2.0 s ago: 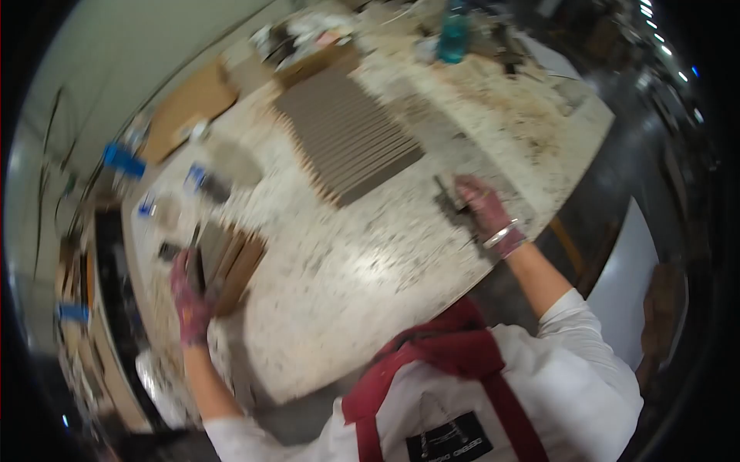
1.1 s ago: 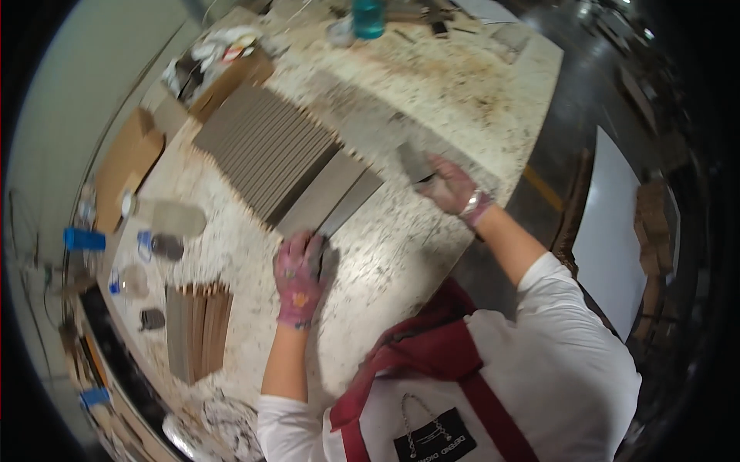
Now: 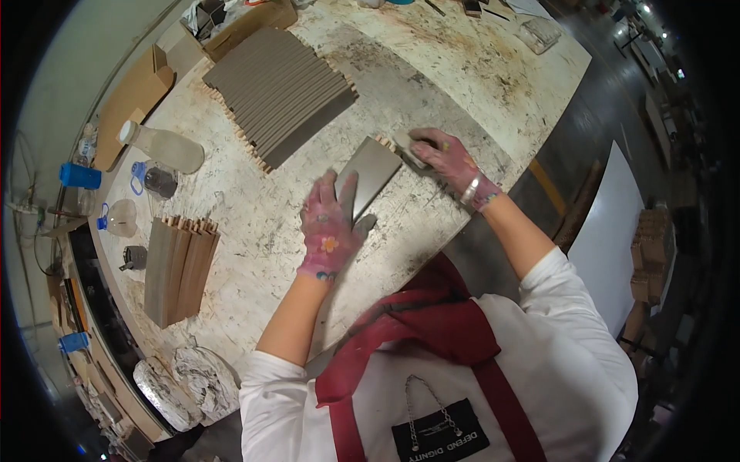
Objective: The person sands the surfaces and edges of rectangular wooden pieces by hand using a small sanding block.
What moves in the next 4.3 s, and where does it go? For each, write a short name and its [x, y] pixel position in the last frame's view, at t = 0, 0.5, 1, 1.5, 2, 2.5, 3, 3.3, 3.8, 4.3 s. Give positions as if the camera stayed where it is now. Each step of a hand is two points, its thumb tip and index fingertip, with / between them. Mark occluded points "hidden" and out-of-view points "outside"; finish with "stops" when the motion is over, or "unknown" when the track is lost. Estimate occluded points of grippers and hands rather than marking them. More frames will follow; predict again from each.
small gray sanding block: [409, 150] [411, 161] [316, 249] [291, 213] [402, 128] [431, 120] [412, 135] [385, 141] [334, 254] [387, 148]
gray wooden slat with dowels: [360, 185] [356, 183] [352, 195] [353, 192] [347, 193] [340, 171] [360, 187] [357, 188] [361, 191] [343, 198]
gray wooden slat with dowels: [368, 194] [363, 192] [359, 202] [361, 199] [355, 202] [358, 197] [367, 196] [364, 197] [368, 197] [352, 204]
left hand: [365, 215]/[352, 173] [368, 205]/[357, 164] [405, 212]/[388, 179] [402, 213]/[384, 184] [399, 215]/[377, 176] [309, 197]/[318, 153] [363, 217]/[351, 177] [363, 216]/[353, 176] [344, 186]/[349, 161] [405, 206]/[392, 171]
right hand: [412, 144]/[408, 137] [414, 171]/[416, 152] [338, 246]/[310, 244] [296, 218]/[291, 202] [405, 131]/[400, 117] [438, 116]/[430, 112] [416, 131]/[414, 122] [384, 147]/[388, 131] [346, 261]/[328, 254] [400, 157]/[390, 134]

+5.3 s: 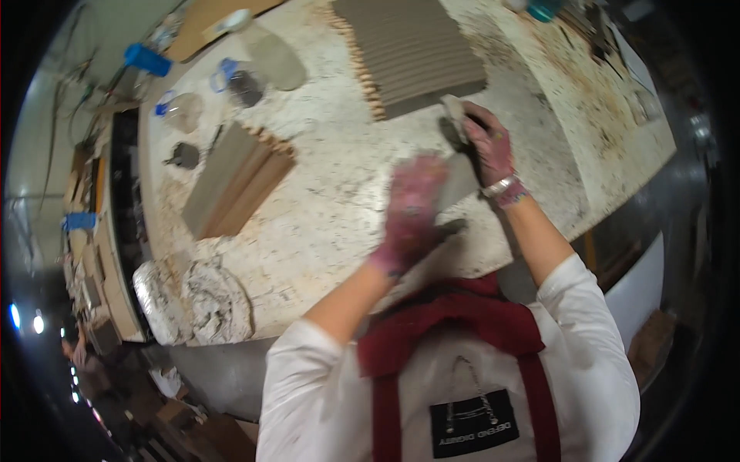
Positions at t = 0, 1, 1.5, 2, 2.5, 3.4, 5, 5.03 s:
small gray sanding block: [456, 117] [523, 144] [479, 136] [440, 167] [468, 119] [499, 149] [378, 219] [378, 218]
gray wooden slat with dowels: [432, 188] [200, 192] [203, 177] stops
gray wooden slat with dowels: hidden [446, 180] [450, 174] [433, 185] [448, 181] [433, 177] [427, 181] [428, 181]
left hand: [459, 222]/[445, 165] [218, 204]/[196, 169] [449, 199]/[455, 165] [466, 229]/[467, 191] [432, 212]/[427, 169] [427, 198]/[430, 160] [467, 205]/[469, 182] [465, 207]/[466, 186]
right hand: [463, 122]/[463, 104] [529, 151]/[528, 134] [482, 141]/[486, 131] [454, 180]/[446, 153] [472, 127]/[471, 106] [504, 153]/[504, 139] [399, 216]/[385, 210] [393, 213]/[381, 207]

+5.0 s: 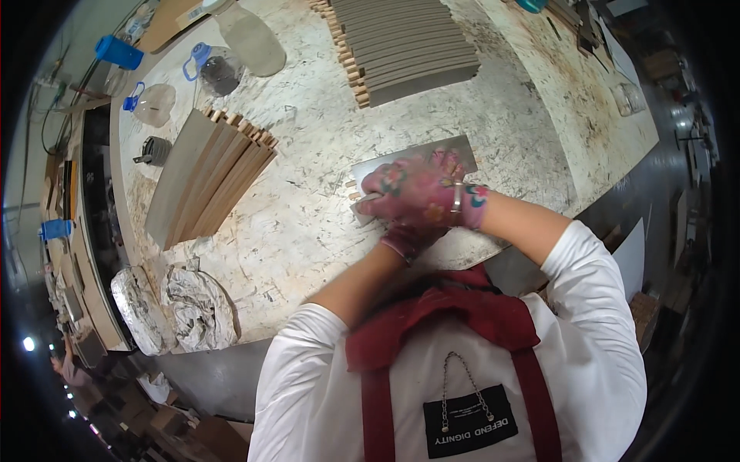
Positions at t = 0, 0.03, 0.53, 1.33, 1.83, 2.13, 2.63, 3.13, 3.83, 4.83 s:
small gray sanding block: [365, 211] [364, 209] [453, 120] [449, 112] [493, 159] [482, 151] [487, 153] [501, 159] [502, 163] [489, 108]
gray wooden slat with dowels: [414, 169] [415, 169] [423, 163] [415, 159] [401, 168] [390, 169] [176, 164] [172, 162] [184, 161] [169, 171]
gray wooden slat with dowels: hidden hidden hidden hidden hidden hidden [426, 84] [426, 84] [426, 84] [430, 116]
left hand: [456, 193]/[458, 170] [454, 195]/[455, 174] [417, 180]/[412, 147] [411, 184]/[406, 146] [454, 196]/[448, 156] [420, 176]/[413, 135] [200, 180]/[172, 133] [171, 181]/[154, 142] [190, 183]/[169, 136] [363, 128]/[357, 122]
right hand: [387, 207]/[372, 201] [381, 204]/[367, 197] [466, 126]/[461, 103] [455, 116]/[454, 105] [502, 165]/[500, 149] [494, 154]/[491, 136] [500, 152]/[495, 136] [511, 158]/[505, 146] [509, 164]/[504, 151] [495, 116]/[486, 103]

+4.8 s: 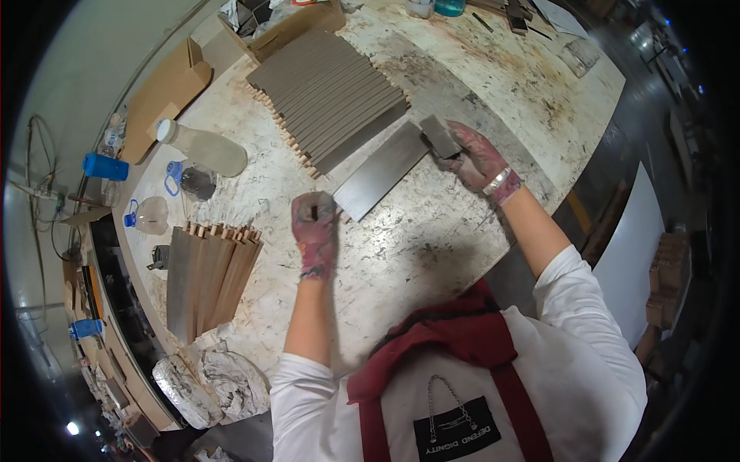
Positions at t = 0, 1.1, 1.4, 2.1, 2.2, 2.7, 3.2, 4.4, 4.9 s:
small gray sanding block: [439, 137] [413, 220] [380, 247] [446, 164] [442, 165] [442, 166] [442, 162] [462, 148] [416, 159]
gray wooden slat with dowels: [380, 172] [393, 195] [392, 192] [403, 225] [399, 227] [397, 227] [401, 220] [396, 226] [385, 221]
left hand: [328, 200]/[321, 196] [383, 193]/[385, 170] [379, 191]/[388, 172] [398, 205]/[389, 202] [399, 197]/[393, 201] [409, 175]/[402, 182] [429, 256]/[415, 223] [382, 264]/[368, 228] [395, 243]/[373, 207]
right hand: [446, 145]/[437, 133] [425, 232]/[414, 216] [395, 243]/[377, 242] [454, 162]/[445, 154] [452, 163]/[443, 155] [450, 164]/[442, 156] [448, 164]/[441, 148] [469, 143]/[465, 131] [422, 161]/[421, 146]

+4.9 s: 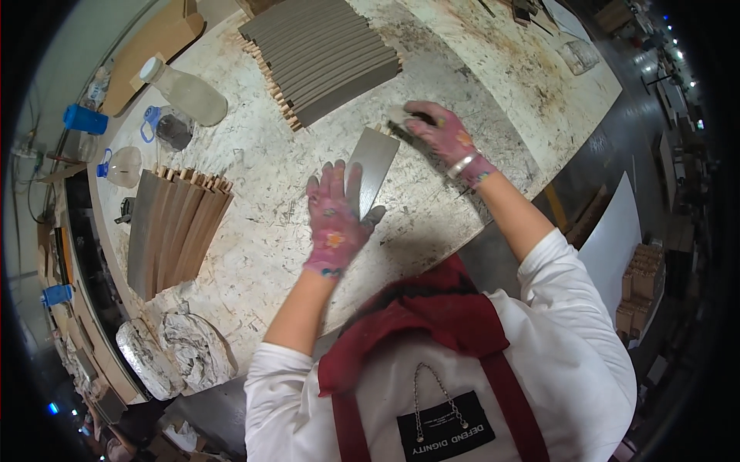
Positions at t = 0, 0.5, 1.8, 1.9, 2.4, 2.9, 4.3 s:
small gray sanding block: [400, 121] [436, 163] [320, 199] [333, 165] [298, 175] [388, 120] [424, 142]
gray wooden slat with dowels: [363, 180] [363, 185] [362, 187] [361, 193] [355, 191] [363, 178] [140, 228]
left hand: [372, 206]/[352, 165] [368, 197]/[355, 162] [417, 217]/[403, 187] [421, 214]/[404, 176] [414, 221]/[394, 184] [373, 207]/[353, 170] [160, 240]/[132, 204]
right hand: [407, 123]/[406, 110] [439, 161]/[437, 147] [337, 203]/[319, 199] [346, 177]/[328, 174] [316, 183]/[300, 173] [391, 120]/[388, 106] [435, 141]/[423, 128]

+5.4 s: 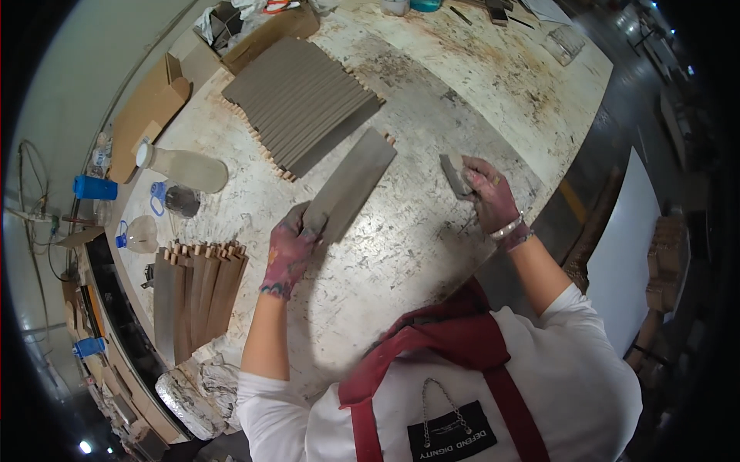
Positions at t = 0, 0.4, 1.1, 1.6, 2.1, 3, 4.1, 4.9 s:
small gray sanding block: [456, 176] [382, 155] [337, 276] [410, 158] [331, 258] [377, 172] [309, 245] [454, 167]
gray wooden slat with dowels: [349, 187] [363, 203] [362, 209] [365, 203] [384, 217] [350, 225] [357, 225] [379, 255]
left hand: [319, 219]/[308, 203] [365, 228]/[355, 197] [345, 208]/[351, 186] [382, 215]/[370, 185] [417, 238]/[406, 214] [370, 231]/[359, 196] [404, 241]/[388, 217] [387, 269]/[381, 234]
right hand: [465, 170]/[456, 161] [384, 159]/[385, 142] [352, 278]/[336, 276] [422, 167]/[412, 145] [341, 253]/[330, 253] [384, 179]/[382, 161] [323, 247]/[311, 240] [457, 167]/[452, 149]

